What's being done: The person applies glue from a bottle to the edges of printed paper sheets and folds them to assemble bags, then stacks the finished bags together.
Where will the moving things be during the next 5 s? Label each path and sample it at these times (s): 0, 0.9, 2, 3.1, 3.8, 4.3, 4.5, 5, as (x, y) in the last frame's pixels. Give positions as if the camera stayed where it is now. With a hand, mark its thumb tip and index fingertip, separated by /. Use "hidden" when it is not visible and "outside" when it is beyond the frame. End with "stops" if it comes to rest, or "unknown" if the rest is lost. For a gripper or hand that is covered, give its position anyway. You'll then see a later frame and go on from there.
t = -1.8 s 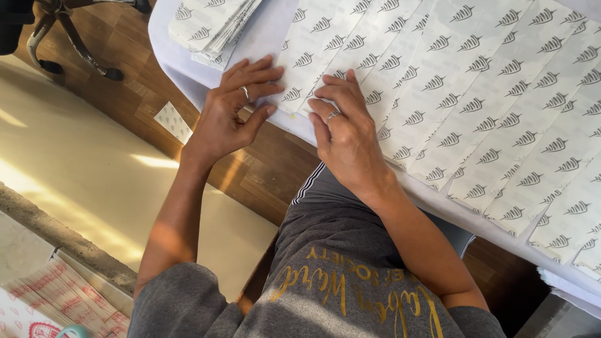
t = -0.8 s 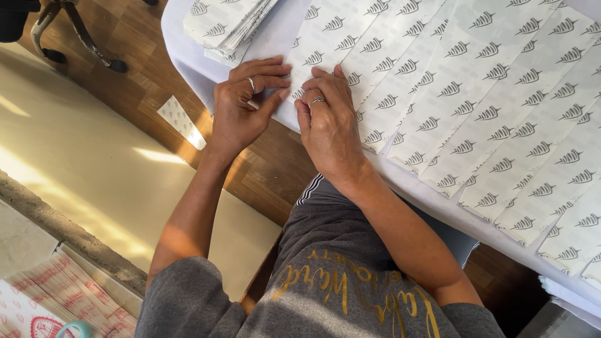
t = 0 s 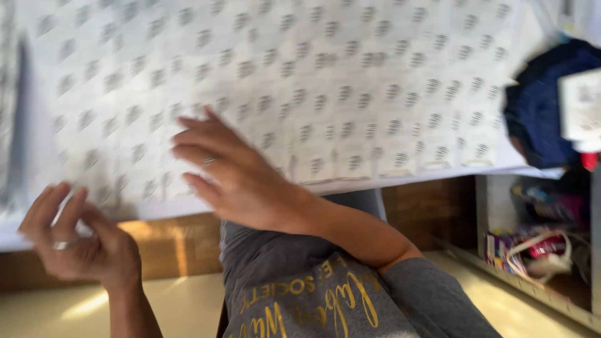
white glue bottle with red nozzle: (582, 108) outside outside (589, 169) (566, 164) (533, 164) (558, 167) (524, 162)
left hand: (67, 206)/(85, 193) (470, 157)/(468, 154) (473, 174)/(473, 153) (453, 150)/(470, 151) (428, 171)/(432, 157) (427, 177)/(437, 154) (428, 167)/(434, 157) (409, 161)/(436, 155)
right hand: (186, 174)/(177, 152) outside (586, 182)/outside (554, 179)/(585, 179) (541, 178)/(563, 176) (502, 177)/(533, 167) (534, 182)/(560, 184) (496, 175)/(524, 167)

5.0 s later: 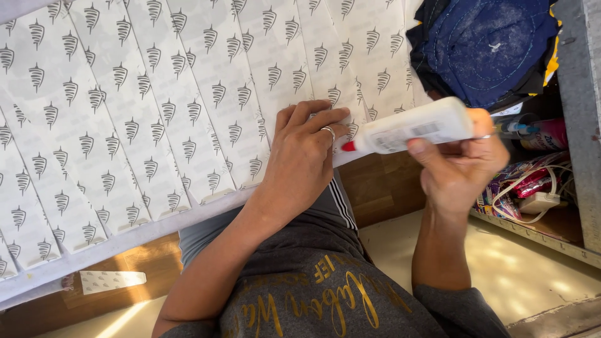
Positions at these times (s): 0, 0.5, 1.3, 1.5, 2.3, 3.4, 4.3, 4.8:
white glue bottle with red nozzle: (413, 127) (427, 124) (390, 138) (378, 145) (353, 144) (293, 163) (273, 162) (274, 161)
left hand: (320, 144)/(345, 131) (296, 152)/(291, 150) (302, 168)/(294, 148) (297, 163)/(296, 147) (238, 173)/(236, 175) (229, 184)/(247, 165) (204, 207)/(194, 188) (201, 205)/(191, 188)
right hand: (413, 139)/(445, 121) (433, 141)/(461, 131) (388, 152)/(419, 124) (377, 159)/(408, 128) (356, 160)/(384, 126) (295, 176)/(321, 142) (274, 175)/(297, 139) (275, 173)/(295, 139)

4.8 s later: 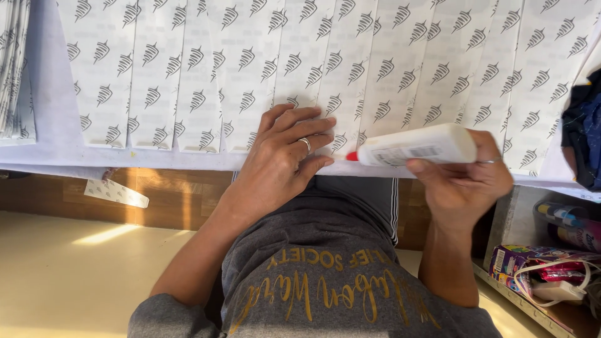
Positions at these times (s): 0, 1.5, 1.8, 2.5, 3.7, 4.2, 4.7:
white glue bottle with red nozzle: (415, 147) (320, 136) (375, 138) (386, 141) (274, 131) (313, 133) (310, 134)
left hand: (334, 158)/(332, 139) (283, 167)/(284, 136) (285, 153)/(283, 136) (267, 150)/(286, 141) (237, 167)/(239, 122) (238, 149)/(238, 123) (218, 142)/(238, 122)
right hand: (411, 158)/(449, 136) (319, 148)/(345, 122) (371, 151)/(406, 127) (382, 152)/(417, 131) (274, 144)/(298, 116) (309, 145)/(340, 117) (306, 144)/(334, 120)

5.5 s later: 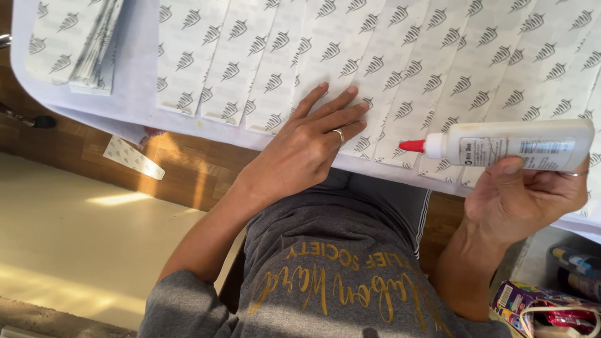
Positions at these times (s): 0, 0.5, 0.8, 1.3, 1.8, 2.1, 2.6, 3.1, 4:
white glue bottle with red nozzle: (512, 146) (387, 118) (319, 113) (330, 111) (291, 109) (340, 113) (262, 94) (258, 94) (275, 91)
left hand: (337, 136)/(365, 121) (258, 115)/(254, 110) (252, 136)/(254, 112) (254, 133)/(253, 112) (235, 120)/(256, 114) (230, 118)/(249, 104) (205, 120)/(206, 95) (201, 123)/(203, 96) (180, 100)/(189, 89)
right hand: (509, 156)/(552, 131) (382, 130)/(422, 113) (314, 125)/(345, 102) (325, 121)/(353, 111) (289, 121)/(316, 96) (334, 123)/(365, 103) (259, 108)/(283, 80) (255, 107)/(274, 79) (269, 102)/(297, 80)

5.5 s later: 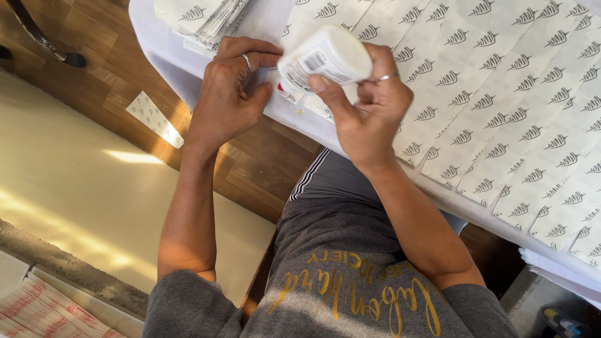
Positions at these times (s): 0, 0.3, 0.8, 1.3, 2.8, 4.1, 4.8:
white glue bottle with red nozzle: (321, 63) (335, 69) (543, 118) outside outside stops
left hand: (263, 85)/(283, 65) (262, 85)/(285, 65) (269, 79)/(298, 60) (549, 158)/(571, 161) outside outside (591, 261)/outside
right hand: (315, 77)/(342, 53) (326, 82)/(356, 58) (571, 134)/(586, 112) outside outside outside outside

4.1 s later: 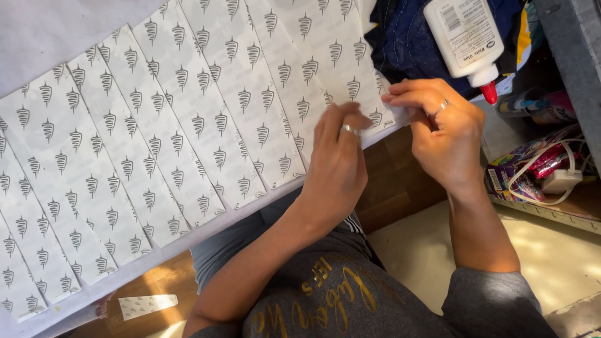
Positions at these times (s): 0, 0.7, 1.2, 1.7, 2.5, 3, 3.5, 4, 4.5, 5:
left hand: (350, 139)/(362, 134) (321, 162)/(319, 155) (316, 163)/(311, 171) (316, 156)/(313, 159) (328, 148)/(314, 146) (301, 168)/(317, 151) (276, 190)/(270, 177) (279, 191)/(276, 189) (274, 180)/(267, 183) (258, 191)/(267, 176)
right hand: (399, 103)/(388, 106) (349, 153)/(341, 141) (348, 148)/(349, 146) (342, 140)/(349, 142) (342, 138)/(343, 135) (347, 134)/(339, 137) (318, 162)/(300, 148) (308, 174)/(304, 172) (295, 163)/(298, 164) (299, 159)/(298, 160)

